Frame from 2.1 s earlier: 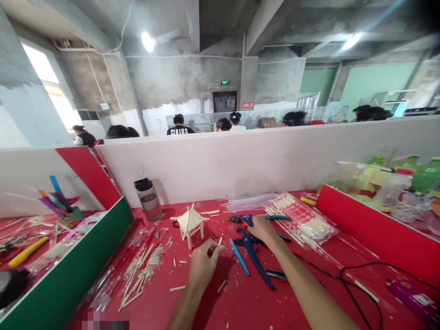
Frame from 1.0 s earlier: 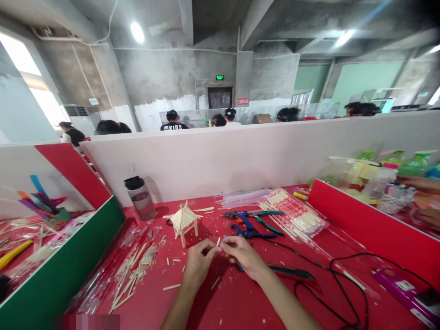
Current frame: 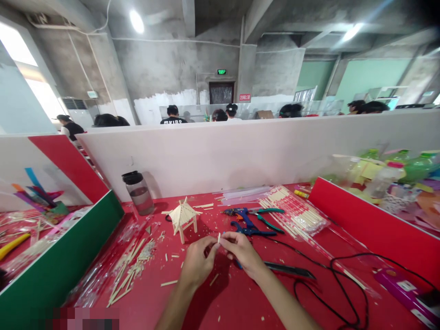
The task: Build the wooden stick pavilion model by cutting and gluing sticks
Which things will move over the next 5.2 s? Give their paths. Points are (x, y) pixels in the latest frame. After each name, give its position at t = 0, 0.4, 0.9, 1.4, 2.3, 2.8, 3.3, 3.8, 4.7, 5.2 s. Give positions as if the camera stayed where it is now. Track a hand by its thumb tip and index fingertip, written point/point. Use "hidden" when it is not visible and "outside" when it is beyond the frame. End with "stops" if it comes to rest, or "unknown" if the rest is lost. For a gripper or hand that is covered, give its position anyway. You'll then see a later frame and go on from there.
short wooden stick: (219, 238) (218, 237) (216, 236) (216, 235) (223, 227) (212, 218) (199, 215) stops
left hand: (218, 243)/(221, 249) (215, 246)/(219, 247) (214, 246)/(218, 248) (214, 245)/(218, 247) (183, 211)/(186, 209) (183, 205)/(183, 199) (183, 210)/(183, 206) stops
right hand: (219, 239)/(220, 243) (219, 239)/(218, 241) (219, 237)/(219, 242) (218, 237)/(218, 240) (225, 229)/(226, 229) (215, 216)/(216, 219) (206, 215)/(207, 217) stops

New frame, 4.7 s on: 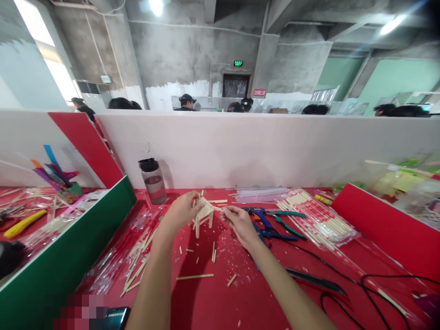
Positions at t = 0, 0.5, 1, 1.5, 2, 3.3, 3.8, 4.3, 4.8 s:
right hand: (225, 209)/(224, 211) (225, 209)/(224, 210) (222, 212)/(222, 215) (223, 212)/(222, 216) (222, 214)/(222, 215) (213, 232)/(212, 232) (219, 226)/(214, 226) (221, 225)/(219, 215) (228, 214)/(225, 210)

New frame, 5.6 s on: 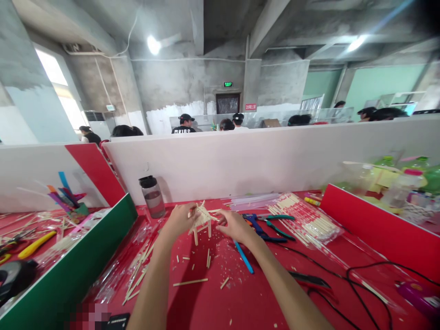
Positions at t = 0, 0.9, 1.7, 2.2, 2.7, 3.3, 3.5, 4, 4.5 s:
left hand: (199, 212)/(199, 211) (190, 220)/(187, 224) (194, 217)/(188, 226) (192, 218)/(189, 225) (192, 206)/(192, 205) (183, 225)/(177, 227) (178, 255)/(172, 249) (176, 261)/(174, 258) (175, 251)/(176, 251)
right hand: (218, 227)/(214, 217) (208, 234)/(207, 233) (210, 231)/(207, 230) (214, 229)/(210, 229) (216, 224)/(213, 224) (213, 224)/(213, 217) (214, 225)/(214, 218) (212, 229)/(212, 222) (208, 233)/(208, 229)

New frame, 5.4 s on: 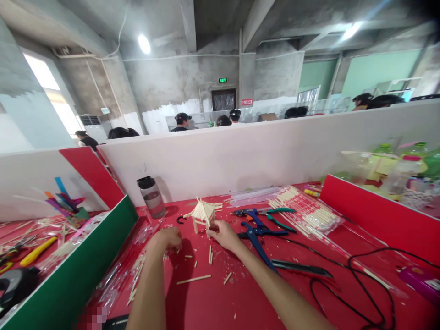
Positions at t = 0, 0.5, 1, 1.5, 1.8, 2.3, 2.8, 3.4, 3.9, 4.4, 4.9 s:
wooden stick pavilion model: (202, 214) (202, 214) (201, 215) (198, 217) (195, 219) (193, 220) (193, 220) (193, 216) (197, 216) stops
left hand: (177, 250)/(177, 250) (178, 251)/(178, 252) (191, 245)/(186, 249) (194, 236)/(192, 235) (197, 236)/(200, 232) (196, 234)/(201, 230) (197, 234)/(199, 232) (199, 231)/(193, 234) (179, 249)/(179, 247) (178, 256)/(177, 255) (180, 255)/(182, 252)
right hand: (207, 232)/(207, 232) (208, 231)/(208, 233) (210, 229)/(208, 230) (213, 228)/(210, 224) (213, 230)/(207, 224) (212, 230)/(207, 224) (211, 229)/(206, 224) (214, 227)/(208, 221) (214, 243)/(212, 242) (214, 249)/(212, 248) (214, 261)/(213, 258)

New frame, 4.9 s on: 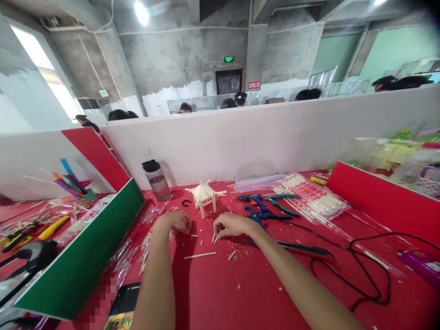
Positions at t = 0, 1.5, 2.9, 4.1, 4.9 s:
left hand: (186, 234)/(188, 231) (185, 226)/(186, 226) (220, 187)/(216, 192) (204, 205)/(202, 203) (202, 207)/(201, 209)
right hand: (219, 240)/(218, 237) (215, 228)/(213, 227) (221, 188)/(220, 186) (225, 194)/(223, 194) (225, 192)/(223, 192)

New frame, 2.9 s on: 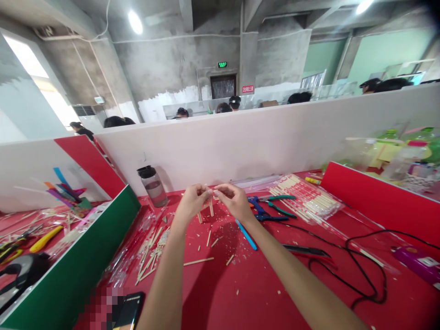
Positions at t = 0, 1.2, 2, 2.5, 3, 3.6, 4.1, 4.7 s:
left hand: (215, 191)/(212, 197) (201, 210)/(199, 208) (198, 213)/(197, 214) (198, 213)/(197, 214) (198, 212)/(198, 214) (197, 212)/(197, 214) (197, 212)/(198, 214) (192, 214)/(192, 210)

